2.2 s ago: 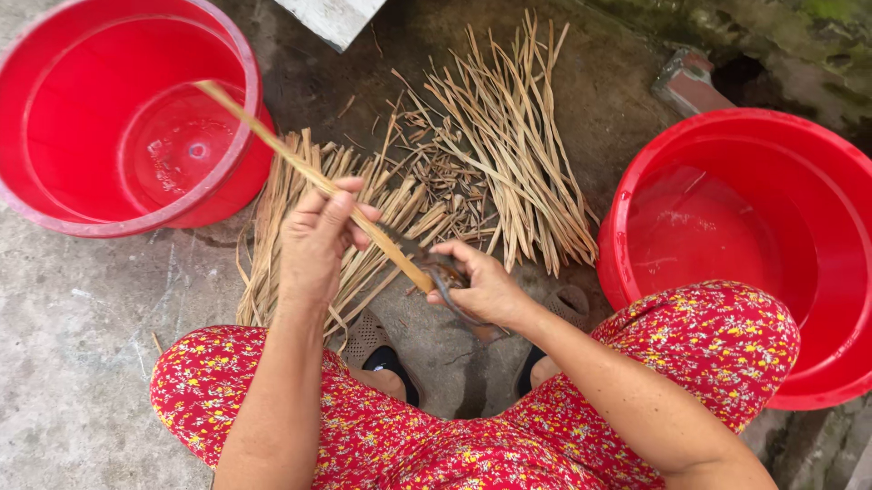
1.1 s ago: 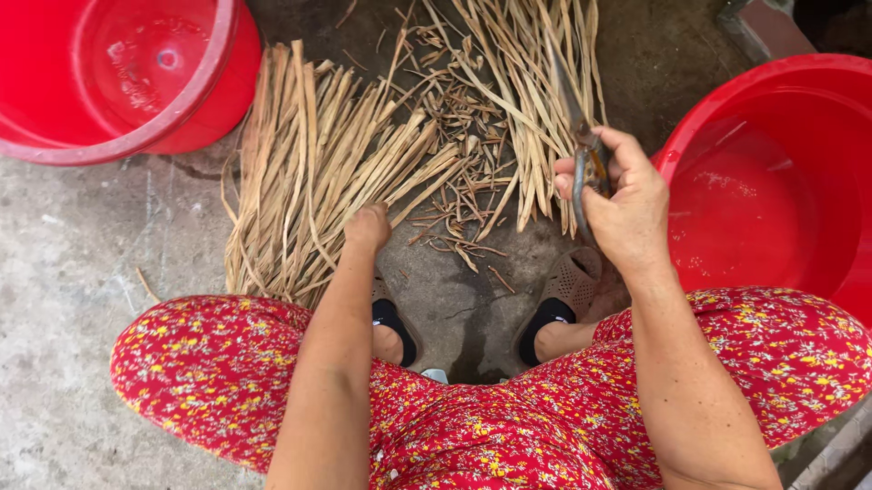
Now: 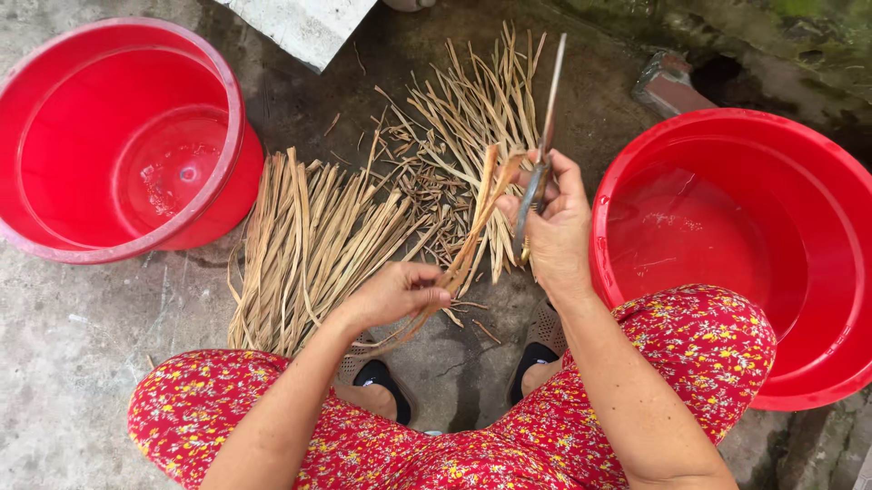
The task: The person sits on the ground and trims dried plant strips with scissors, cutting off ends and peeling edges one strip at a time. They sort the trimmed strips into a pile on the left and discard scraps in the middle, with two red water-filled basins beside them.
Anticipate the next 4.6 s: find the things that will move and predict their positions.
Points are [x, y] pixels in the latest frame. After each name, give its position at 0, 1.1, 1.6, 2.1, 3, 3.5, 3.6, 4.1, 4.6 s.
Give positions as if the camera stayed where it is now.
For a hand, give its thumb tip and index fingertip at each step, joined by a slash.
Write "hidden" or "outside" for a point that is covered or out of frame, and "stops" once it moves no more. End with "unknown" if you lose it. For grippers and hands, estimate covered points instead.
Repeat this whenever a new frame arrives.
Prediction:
metal scissors: [541, 161] [505, 182] [517, 188] [517, 180] [460, 240] [465, 236] [481, 210] [513, 207] [573, 171]
pair of dried plant strips: [443, 289] [444, 249] [444, 251] [433, 271] [415, 267] [427, 270] [423, 288] [456, 276] [466, 271]
left hand: [450, 299]/[445, 303] [461, 249]/[468, 245] [456, 247]/[463, 239] [460, 255]/[457, 246] [434, 237]/[425, 231] [445, 241]/[440, 229] [420, 235]/[421, 211] [465, 253]/[488, 238] [479, 269]/[496, 275]
right hand: [500, 200]/[534, 156] [476, 230]/[484, 188] [482, 228]/[502, 189] [487, 227]/[500, 182] [444, 282]/[453, 232] [448, 265]/[456, 224] [466, 244]/[478, 202] [486, 234]/[503, 191] [518, 214]/[548, 173]

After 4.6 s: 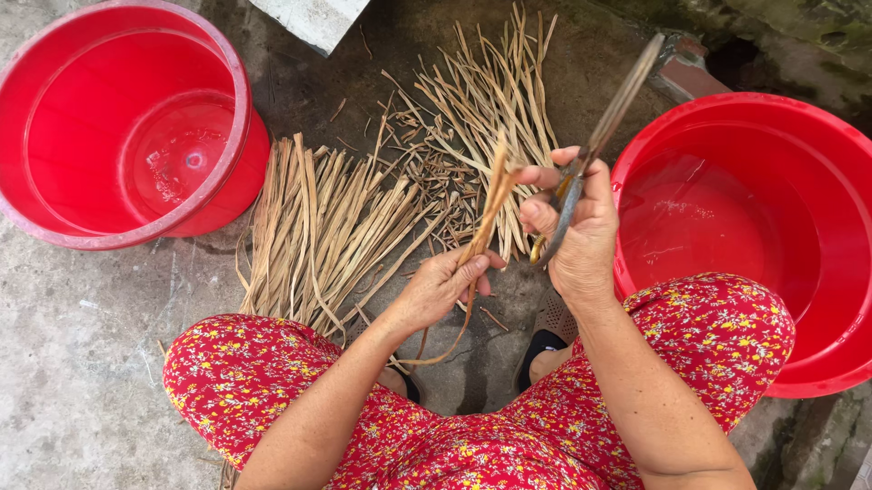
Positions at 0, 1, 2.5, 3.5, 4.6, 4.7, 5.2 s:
metal scissors: [583, 161] [512, 196] [537, 188] [480, 202] [503, 200] [502, 200] [546, 199]
pair of dried plant strips: [471, 261] [434, 267] [466, 276] [434, 259] [436, 260] [440, 262] [476, 260]
left hand: [485, 259]/[502, 265] [447, 229]/[447, 222] [500, 281]/[499, 274] [440, 228]/[458, 233] [442, 229]/[460, 237] [448, 234]/[461, 247] [470, 257]/[460, 230]
right hand: [526, 204]/[558, 162] [476, 242]/[501, 184] [492, 227]/[517, 182] [456, 255]/[487, 189] [469, 237]/[484, 197] [468, 240]/[487, 191] [508, 206]/[533, 177]

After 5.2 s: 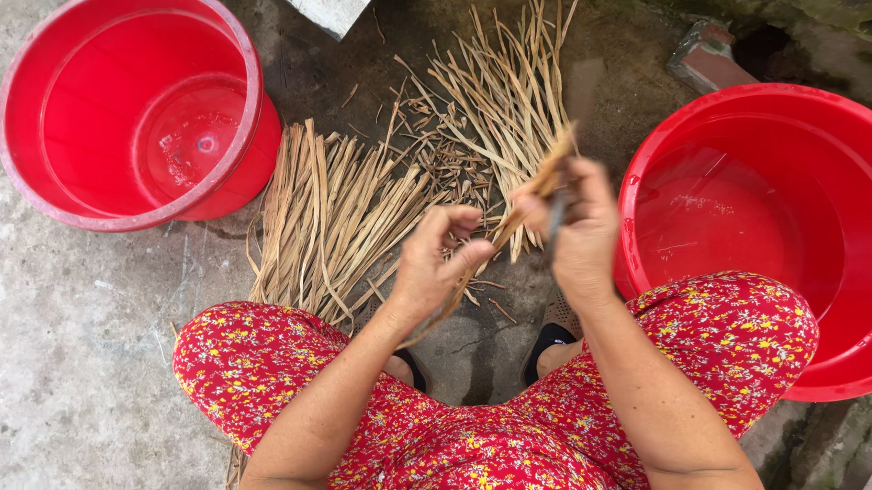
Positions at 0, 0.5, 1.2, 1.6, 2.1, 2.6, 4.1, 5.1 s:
metal scissors: [563, 191] [537, 208] [505, 200] [520, 195] [509, 211] [511, 207] [428, 273] [670, 106]
pair of dried plant strips: [488, 252] [386, 212] [356, 192] [387, 176] [394, 193] [364, 203] [323, 195] hidden
left hand: [482, 248]/[472, 221] [359, 173]/[382, 161] [355, 195]/[382, 197] [380, 218]/[405, 224] [390, 235]/[407, 228] [385, 229]/[402, 224] [311, 190]/[348, 196] [397, 218]/[393, 217]
right hand: [522, 197]/[549, 168] [496, 253]/[500, 220] [491, 235]/[502, 189] [506, 233]/[504, 180] [495, 241]/[493, 196] [498, 236]/[497, 209] [411, 306]/[417, 265] [641, 120]/[663, 100]

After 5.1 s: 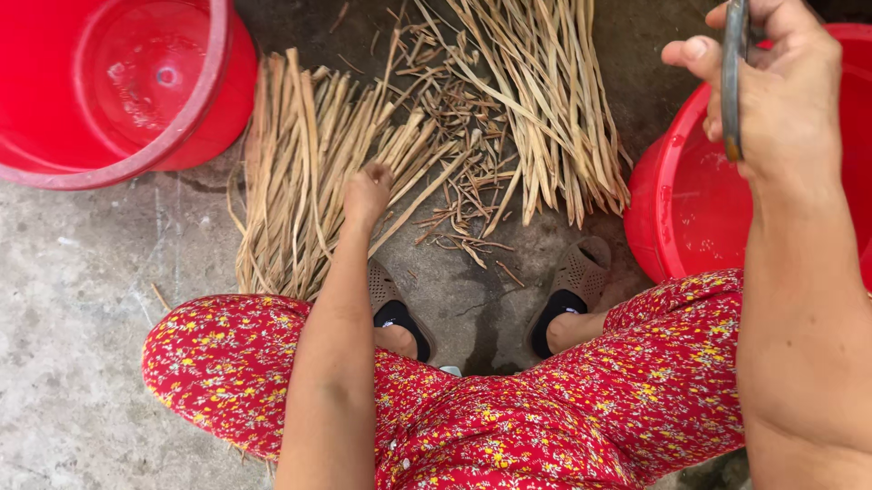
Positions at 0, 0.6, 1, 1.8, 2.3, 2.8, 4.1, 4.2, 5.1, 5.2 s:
metal scissors: [736, 41] [797, 83] [741, 58] [587, 60] [527, 126] [507, 137] [526, 171] [504, 228] [538, 98] [536, 105]
bent dried plant strip: [395, 225] [404, 226] [472, 159] [485, 179] [489, 195] [491, 201] [438, 166] [399, 124] [433, 185] [432, 188]
left hand: [392, 164]/[387, 163] [425, 222]/[408, 208] [492, 148]/[486, 135] [495, 133]/[498, 122] [476, 122]/[483, 119] [478, 126]/[483, 128] [412, 106]/[431, 98] [396, 101]/[412, 90] [434, 198]/[442, 198] [435, 203]/[443, 204]
right hand: [697, 58]/[728, 31] [733, 135]/[770, 91] [684, 92]/[723, 58] [545, 125]/[566, 63] [500, 185]/[527, 102] [488, 189]/[511, 119] [489, 228]/[487, 185] [480, 261]/[466, 229] [524, 155]/[547, 86] [520, 154]/[540, 91]

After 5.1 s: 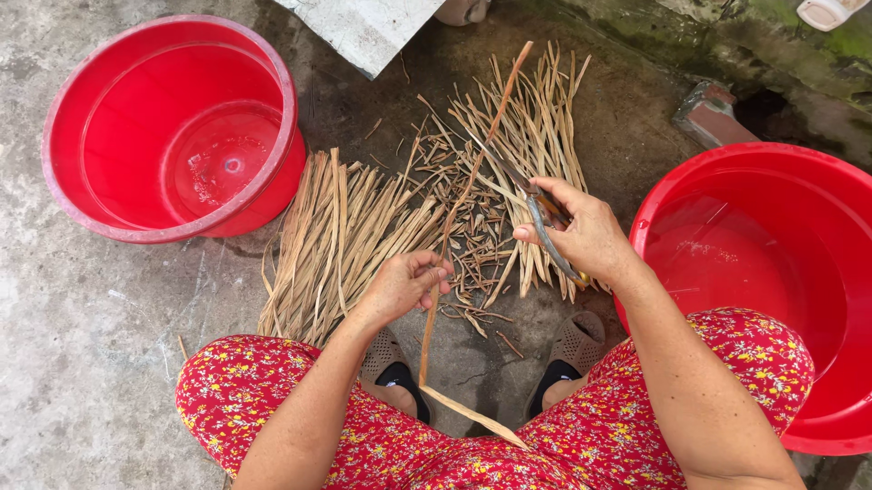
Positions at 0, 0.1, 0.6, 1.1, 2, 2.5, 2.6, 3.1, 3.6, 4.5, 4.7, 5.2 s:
metal scissors: [529, 192] [527, 197] [528, 201] [492, 244] [618, 196] [591, 228] [577, 217] [652, 166] [658, 179] [586, 192] [553, 220] [525, 229]
bent dried plant strip: [443, 259] [442, 261] [431, 280] [443, 193] hidden hidden hidden hidden hidden hidden hidden hidden
thin dried plant strip: hidden hidden hidden hidden hidden [392, 277] [401, 262] [467, 169] [539, 256] [501, 273] [496, 275] [497, 291]
left hand: [443, 272]/[450, 272] [444, 275]/[451, 277] [435, 266]/[442, 266] [383, 211]/[388, 195] [407, 286]/[401, 273] [408, 267]/[403, 267] [413, 254]/[407, 253] [472, 184]/[473, 173] [518, 259]/[522, 238] [513, 234]/[517, 224] [501, 218]/[494, 210] [509, 231]/[490, 225]
right hand: [519, 235]/[536, 184] [515, 235]/[530, 187] [513, 237]/[518, 206] [490, 268]/[490, 239] [614, 240]/[621, 200] [587, 268]/[600, 222] [580, 265]/[595, 216] [613, 202]/[651, 161] [606, 216]/[634, 179] [551, 235]/[573, 178] [517, 259]/[553, 191] [495, 274]/[526, 212]

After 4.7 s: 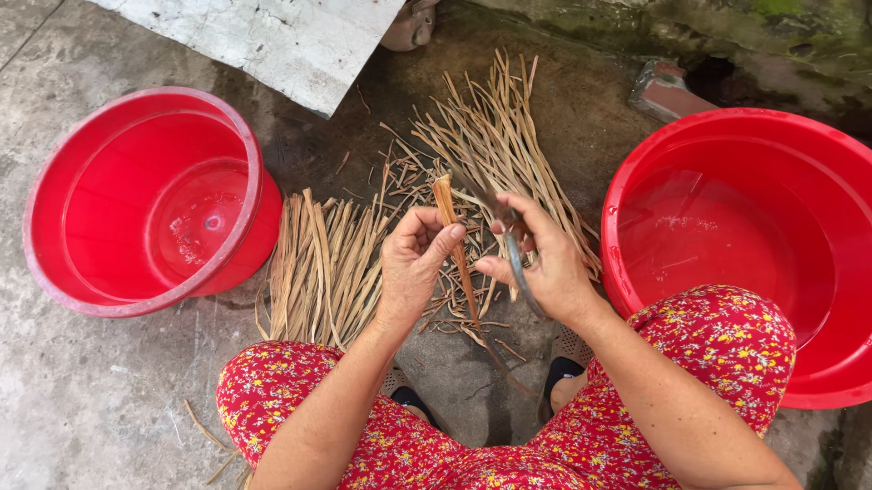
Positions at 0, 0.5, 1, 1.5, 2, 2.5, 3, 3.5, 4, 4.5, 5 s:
metal scissors: [505, 222] [483, 235] [484, 244] [489, 239] [473, 296] [489, 292] [483, 225] [463, 255] [485, 235] [521, 189] [544, 207]
thin dried plant strip: [466, 283] [468, 298] [463, 297] [465, 278] [384, 250] [343, 217] [418, 266] [392, 285] [435, 209] [460, 193] [460, 193]
left hand: [458, 229]/[451, 223] [469, 240]/[451, 237] [462, 241]/[446, 239] [443, 236]/[441, 227] [390, 209]/[411, 209] [363, 220]/[388, 229] [436, 293]/[445, 312] [410, 279]/[427, 292] [316, 229]/[328, 213] [360, 262]/[357, 258] [393, 310]/[378, 302]
right hand: [479, 265]/[500, 195] [463, 283]/[482, 219] [466, 277]/[474, 239] [467, 269]/[470, 234] [463, 340]/[452, 314] [470, 315]/[458, 277] [471, 267]/[480, 216] [454, 294]/[458, 250] [494, 252]/[483, 222] [511, 224]/[524, 194] [533, 247]/[551, 205]

